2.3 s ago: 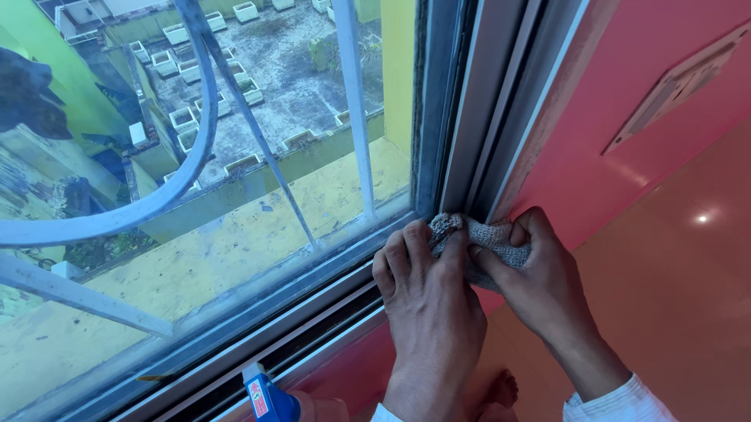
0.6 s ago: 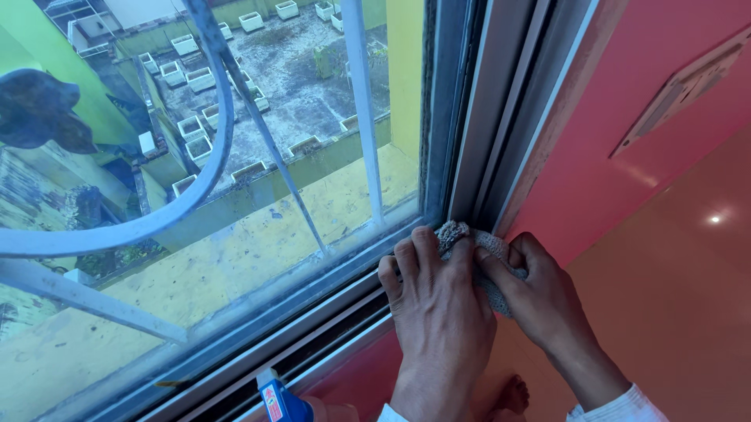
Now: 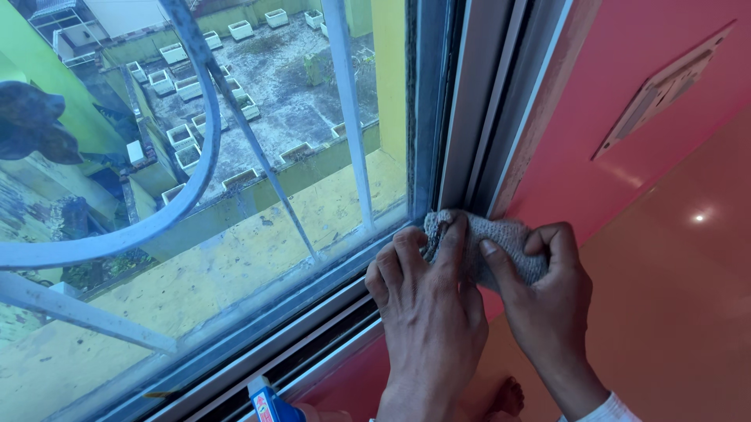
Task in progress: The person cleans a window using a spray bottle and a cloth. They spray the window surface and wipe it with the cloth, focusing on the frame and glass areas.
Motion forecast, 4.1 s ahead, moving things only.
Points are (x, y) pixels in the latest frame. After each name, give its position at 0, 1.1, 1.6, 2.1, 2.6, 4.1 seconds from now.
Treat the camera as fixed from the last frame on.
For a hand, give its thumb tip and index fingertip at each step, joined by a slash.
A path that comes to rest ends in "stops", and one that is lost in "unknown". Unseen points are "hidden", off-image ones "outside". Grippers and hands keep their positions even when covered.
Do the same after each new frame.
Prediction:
gray woven cloth: (483, 244) (478, 260) (489, 243) (424, 252) (282, 351) outside
left hand: (464, 290)/(452, 220) (467, 284)/(452, 238) (453, 260)/(413, 208) (397, 268)/(382, 224) (250, 356)/(227, 311) outside
right hand: (491, 245)/(529, 253) (474, 263)/(503, 261) (515, 246)/(521, 237) (476, 246)/(458, 243) (337, 323)/(323, 314) outside

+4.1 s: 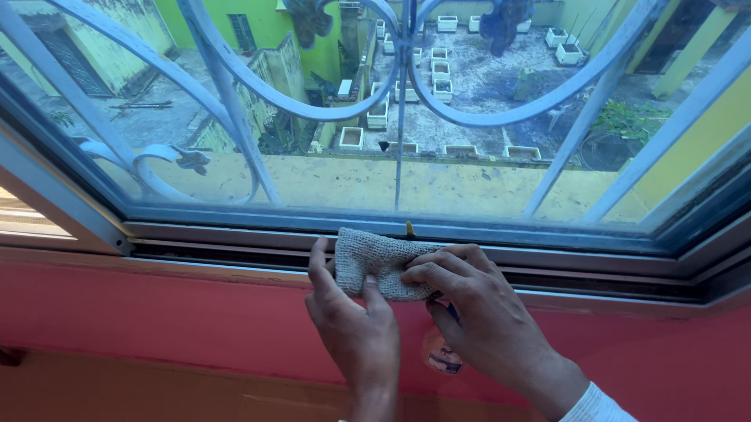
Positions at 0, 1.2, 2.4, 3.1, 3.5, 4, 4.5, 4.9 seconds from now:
gray woven cloth: (385, 264) (409, 267) (636, 171) (651, 167) (599, 207) (659, 242) (587, 278) (602, 291)
clear spray bottle with blue head: (444, 334) (459, 322) outside (750, 279) (719, 305) (747, 317) outside (750, 317)
left hand: (374, 281)/(323, 245) (428, 280)/(409, 261) (603, 150)/(621, 132) (641, 149)/(660, 134) (589, 194)/(567, 165) (609, 245)/(616, 234) (502, 226)/(514, 246) (593, 268)/(566, 256)
right hand: (436, 309)/(409, 279) (460, 316)/(477, 302) outside (678, 225)/(740, 207) (645, 257)/(710, 235) (658, 287)/(710, 238) (690, 296)/(742, 262) (669, 279)/(725, 261)

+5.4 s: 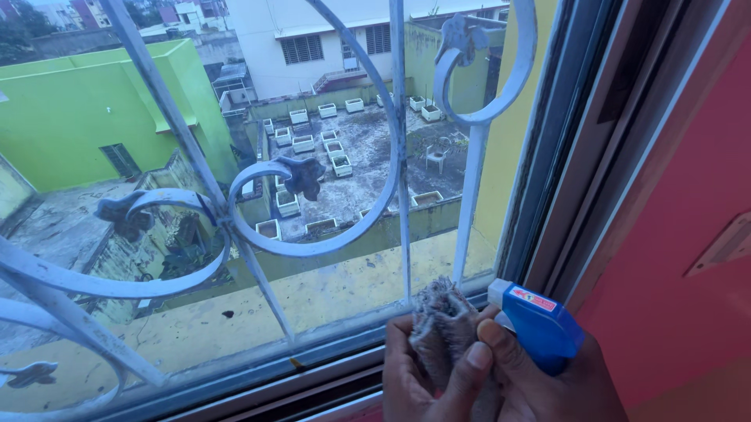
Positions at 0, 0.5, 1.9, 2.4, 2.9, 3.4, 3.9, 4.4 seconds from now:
gray woven cloth: (448, 338) (425, 342) (411, 332) (414, 327) (419, 340) (460, 355) (452, 353) (403, 340)
clear spray bottle with blue head: (542, 342) (517, 357) (522, 359) (537, 354) (518, 366) (541, 356) (538, 350) (543, 344)
left hand: (479, 348)/(447, 317) (384, 337)/(389, 296) (392, 326)/(395, 311) (427, 346)/(406, 309) (359, 333)/(405, 307) (439, 338)/(422, 315) (427, 339)/(429, 319) (384, 355)/(384, 341)
right hand: (505, 337)/(503, 325) (464, 369)/(472, 333) (471, 371)/(480, 333) (484, 363)/(499, 325) (470, 379)/(469, 337) (481, 351)/(481, 314) (483, 348)/(487, 310) (518, 313)/(523, 283)

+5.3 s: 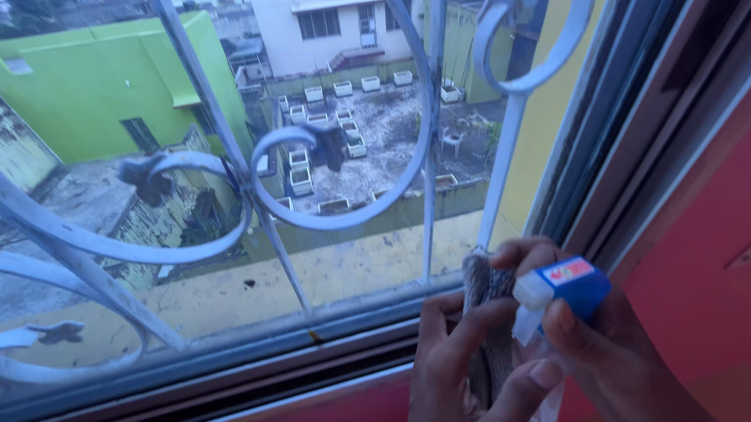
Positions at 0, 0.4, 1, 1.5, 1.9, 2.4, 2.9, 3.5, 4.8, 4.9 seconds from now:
gray woven cloth: (488, 328) (496, 370) (481, 371) (474, 358) (488, 333) (487, 328) (477, 315) (493, 346) (476, 365) (475, 361)
clear spray bottle with blue head: (552, 334) (540, 366) (519, 361) (517, 356) (531, 358) (528, 360) (524, 368) (537, 375) (535, 371) (531, 369)
left hand: (548, 383)/(513, 315) (571, 385)/(525, 325) (550, 374)/(515, 324) (552, 379)/(506, 317) (554, 395)/(530, 317) (562, 389)/(526, 328) (543, 372)/(500, 321) (584, 406)/(527, 342) (553, 387)/(517, 340) (551, 389)/(517, 344)
right hand: (566, 312)/(521, 304) (570, 294)/(518, 289) (540, 294)/(535, 299) (561, 308)/(539, 297) (578, 292)/(527, 290) (563, 296)/(523, 297) (553, 310)/(531, 305) (579, 306)/(544, 303) (568, 287)/(524, 285) (562, 287)/(521, 287)

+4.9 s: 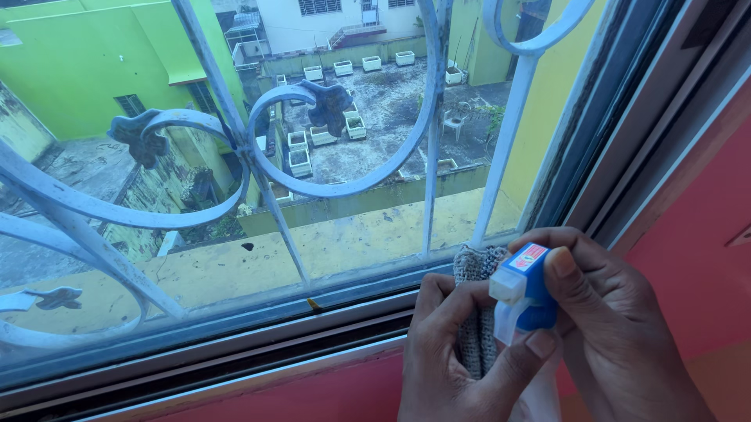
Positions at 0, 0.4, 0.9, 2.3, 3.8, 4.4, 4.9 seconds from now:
gray woven cloth: (475, 319) (469, 302) (477, 309) (459, 293) (473, 298) (472, 287) (479, 286)
clear spray bottle with blue head: (530, 328) (538, 338) (542, 338) (507, 344) (517, 324) (516, 336) (528, 319)
left hand: (551, 343)/(518, 304) (508, 330)/(473, 283) (453, 317)/(469, 303) (538, 339)/(502, 299) (539, 334)/(517, 277) (557, 339)/(511, 274) (545, 330)/(521, 292)
right hand: (566, 249)/(523, 251) (601, 247)/(543, 246) (597, 246)/(543, 251) (524, 292)/(502, 282) (545, 272)/(525, 264) (545, 288)/(529, 282) (562, 264)/(540, 263)

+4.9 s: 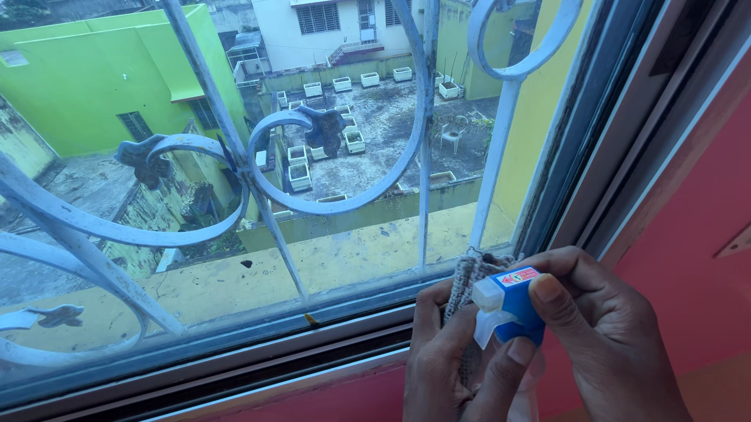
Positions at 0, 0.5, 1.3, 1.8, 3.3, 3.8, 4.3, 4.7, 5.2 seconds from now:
gray woven cloth: (467, 302) (459, 296) (471, 305) (471, 301) (437, 270) (429, 292) (485, 276) (491, 284) (491, 292)
clear spray bottle with blue head: (516, 334) (505, 341) (515, 342) (512, 341) (471, 324) (468, 312) (513, 331) (518, 339) (525, 347)
left hand: (529, 345)/(509, 308) (544, 347)/(500, 297) (533, 351)/(514, 301) (534, 355)/(513, 293) (495, 309)/(478, 259) (487, 314)/(472, 269) (529, 359)/(528, 301) (523, 365)/(537, 315) (525, 376)/(537, 333)
right hand: (549, 280)/(529, 278) (529, 293)/(520, 286) (554, 282)/(524, 282) (549, 289)/(521, 282) (482, 371)/(478, 313) (480, 362)/(495, 288) (555, 299)/(518, 301) (569, 318)/(522, 312) (569, 316)/(522, 320)

